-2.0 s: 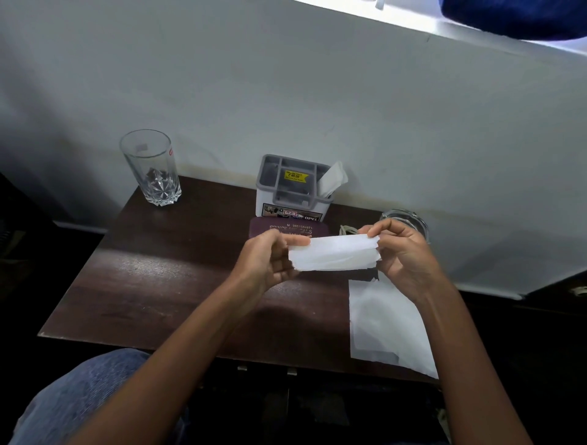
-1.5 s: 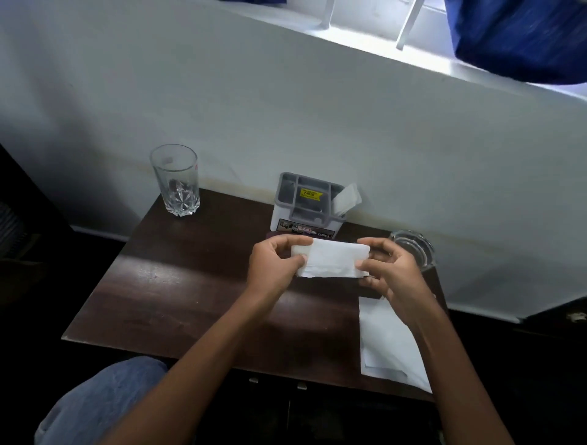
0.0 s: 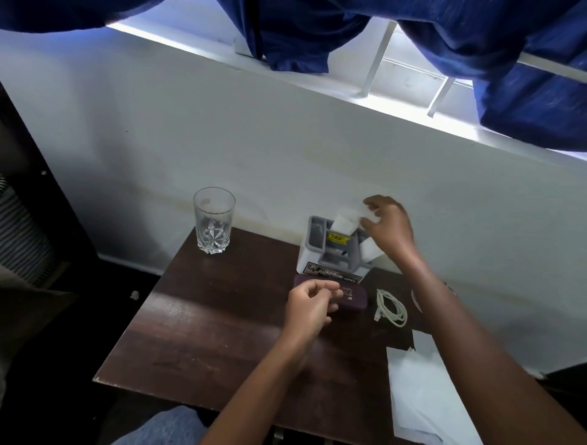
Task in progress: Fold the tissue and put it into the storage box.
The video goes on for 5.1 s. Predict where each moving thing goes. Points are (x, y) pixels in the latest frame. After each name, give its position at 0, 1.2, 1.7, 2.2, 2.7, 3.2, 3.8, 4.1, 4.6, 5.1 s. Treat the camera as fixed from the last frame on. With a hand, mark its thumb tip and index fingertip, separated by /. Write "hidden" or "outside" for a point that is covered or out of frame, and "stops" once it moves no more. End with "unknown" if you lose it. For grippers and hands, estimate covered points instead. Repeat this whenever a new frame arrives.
white tissue: (440, 376) (454, 356) (432, 337) (400, 342) (399, 337) (394, 342) (391, 344) (389, 344) (414, 405) (424, 392)
white tissue: hidden hidden hidden (456, 396) (449, 394) (463, 391) (467, 369) (499, 359) (459, 376) (447, 394)
left hand: (327, 292)/(341, 286) (385, 336)/(402, 336) (421, 341)/(381, 297) (382, 312)/(386, 315) (385, 307)/(392, 308) (375, 308)/(384, 311) (375, 312)/(381, 316) (371, 313)/(377, 316) (398, 346)/(418, 359) (413, 331)/(427, 356)
right hand: (364, 219)/(365, 203) (459, 335)/(466, 337) (432, 313)/(439, 311) (441, 322)/(443, 316) (438, 364)/(440, 362) (441, 354)/(442, 353) (457, 336)/(466, 337) (490, 325)/(501, 324) (413, 346)/(413, 327) (405, 341)/(401, 313)

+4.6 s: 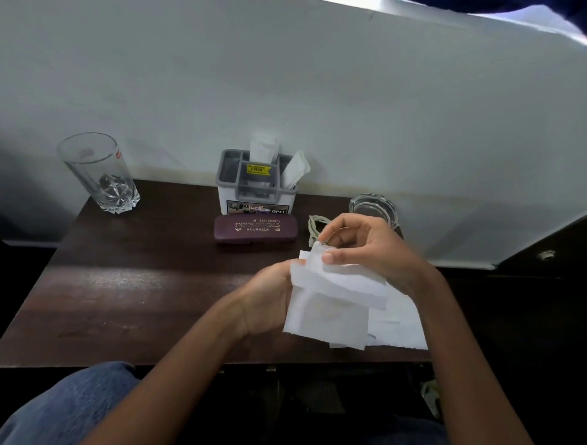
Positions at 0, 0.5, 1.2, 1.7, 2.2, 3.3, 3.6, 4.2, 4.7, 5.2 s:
white tissue: (326, 317) (327, 302) (288, 271) (289, 271) (291, 268) (308, 283) (299, 277) (272, 268) (275, 269) (278, 270)
white tissue: (339, 278) (331, 299) hidden hidden hidden hidden hidden hidden hidden hidden
white tissue: hidden hidden (376, 292) (374, 284) (373, 245) (311, 279) hidden hidden hidden hidden
white tissue: hidden hidden hidden hidden hidden hidden (367, 306) (356, 302) (355, 298) (343, 264)
left hand: (314, 265)/(336, 273) (319, 247)/(341, 268) (281, 262)/(289, 250) (278, 263)/(285, 253) (285, 261)/(295, 255) (292, 234)/(322, 260) (291, 271)/(300, 261) (263, 259)/(269, 247) (266, 261)/(275, 252) (271, 262)/(279, 254)
right hand: (321, 261)/(321, 242) (314, 258)/(312, 231) (389, 263)/(383, 258) (381, 256)/(378, 257) (374, 217)/(373, 202) (305, 245)/(301, 225) (352, 220)/(348, 214) (352, 276)/(350, 273) (353, 273)/(357, 267) (355, 243)/(351, 233)

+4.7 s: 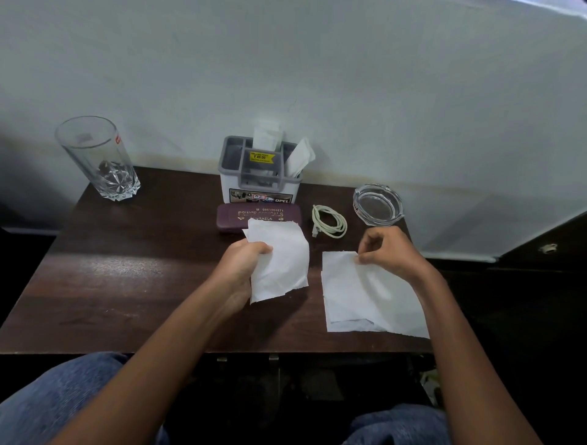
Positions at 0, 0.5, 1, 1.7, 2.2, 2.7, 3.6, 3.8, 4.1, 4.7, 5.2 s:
white tissue: (278, 259) (281, 260) (294, 263) (306, 261) (305, 268) (310, 298) (314, 238) (314, 243) (317, 235) (280, 221) (261, 141)
white tissue: (360, 288) (349, 254) (356, 258) (308, 256) hidden hidden hidden hidden hidden hidden hidden
left hand: (270, 250)/(278, 241) (274, 252)/(282, 244) (293, 256)/(305, 252) (288, 230)/(314, 232) (302, 251)/(313, 248) (316, 280)/(321, 239) (281, 239)/(284, 235) (276, 240)/(288, 235) (271, 239)/(288, 236) (246, 222)/(245, 210) (184, 206)/(184, 183)
right hand: (357, 263)/(361, 257) (360, 233)/(357, 222) (365, 232)/(366, 216) (308, 229)/(302, 212) (312, 239)/(297, 216) (319, 275)/(300, 223) (334, 229)/(332, 191) (334, 226)/(329, 214) (341, 218)/(337, 217) (309, 212)/(305, 195) (284, 119)/(284, 103)

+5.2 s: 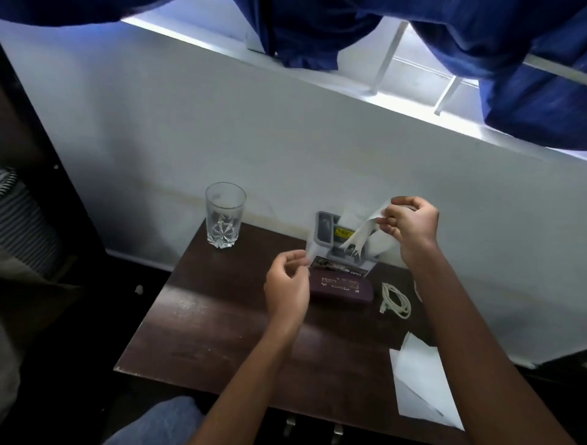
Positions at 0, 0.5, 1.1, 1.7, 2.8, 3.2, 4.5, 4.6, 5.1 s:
white tissue: (367, 228) (341, 206) (336, 217) (329, 217) (328, 224) stops
white tissue: (424, 372) (424, 372) (424, 372) (424, 372) (424, 372) (419, 373) (373, 320) (370, 320) (353, 318)
white tissue: hidden hidden hidden hidden hidden hidden (426, 371) (426, 371) (419, 357)
left hand: (299, 270)/(309, 253) (304, 268)/(315, 257) (310, 269)/(323, 260) (316, 273)/(329, 263) (368, 309)/(381, 308) (381, 320)/(394, 319) (376, 300)/(371, 301) (375, 300)/(368, 299) (360, 297)/(351, 294)
right hand: (387, 215)/(392, 205) (364, 197)/(367, 186) (352, 212)/(348, 199) (338, 213)/(332, 203) (438, 336)/(432, 331) (414, 336)/(412, 336) (428, 319)/(426, 316) (421, 333)/(416, 328) (412, 326)/(415, 325)

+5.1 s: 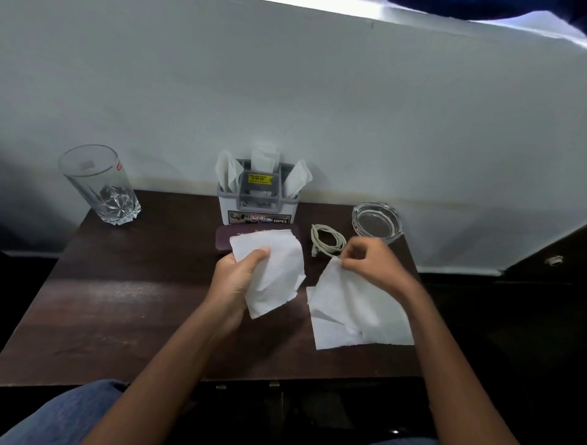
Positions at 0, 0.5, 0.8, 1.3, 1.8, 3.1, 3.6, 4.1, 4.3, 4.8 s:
white tissue: (272, 271) (276, 288) (294, 276) (301, 273) (289, 277) (286, 277) (290, 283) (297, 275) (294, 275) (293, 278)
white tissue: (347, 295) (312, 257) (305, 268) (303, 270) hidden hidden hidden hidden hidden hidden
white tissue: hidden (356, 312) (356, 312) (356, 312) (368, 301) (351, 270) (292, 269) (284, 275) hidden hidden
white tissue: hidden hidden hidden hidden hidden (394, 294) (394, 294) (394, 294) (394, 294) (375, 287)
left hand: (269, 247)/(266, 245) (280, 250)/(292, 251) (281, 242)/(310, 244) (284, 248)/(304, 250) (278, 254)/(291, 253) (279, 256)/(294, 258) (277, 243)/(304, 244) (283, 245)/(303, 248) (281, 252)/(296, 251) (282, 255)/(294, 256)
right hand: (341, 265)/(340, 263) (328, 228)/(334, 206) (311, 236)/(315, 218) (312, 239)/(312, 225) (396, 281)/(390, 276) (375, 244)/(386, 229) (310, 232)/(316, 219) (308, 237)/(305, 222) (338, 227)/(336, 220) (377, 262)/(373, 259)

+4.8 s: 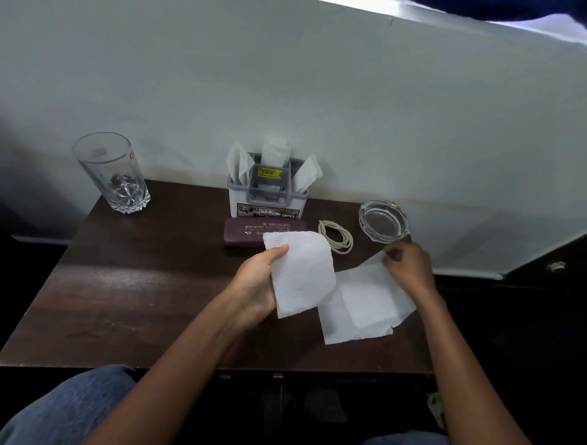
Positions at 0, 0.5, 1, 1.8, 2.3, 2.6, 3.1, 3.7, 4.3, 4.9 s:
white tissue: (301, 272) (295, 269) (302, 263) (310, 262) (309, 261) (315, 288) (317, 310) (309, 255) (319, 257) (292, 240)
white tissue: (381, 284) (376, 250) (342, 244) (308, 256) hidden hidden hidden hidden hidden hidden
left hand: (291, 248)/(303, 250) (287, 246)/(299, 247) (290, 232)/(313, 234) (266, 210)/(318, 228) (305, 250)/(318, 239) (315, 278)/(305, 232) (319, 262)/(335, 264) (295, 257)/(298, 248) (287, 254)/(311, 249) (267, 252)/(281, 234)
right hand: (383, 260)/(379, 257) (387, 215)/(390, 215) (335, 206)/(339, 206) (323, 213)/(324, 214) (335, 228)/(335, 216) (329, 231)/(329, 225) (326, 281)/(311, 247) (330, 249)/(335, 226) (337, 251)/(337, 246) (319, 241)/(322, 207)

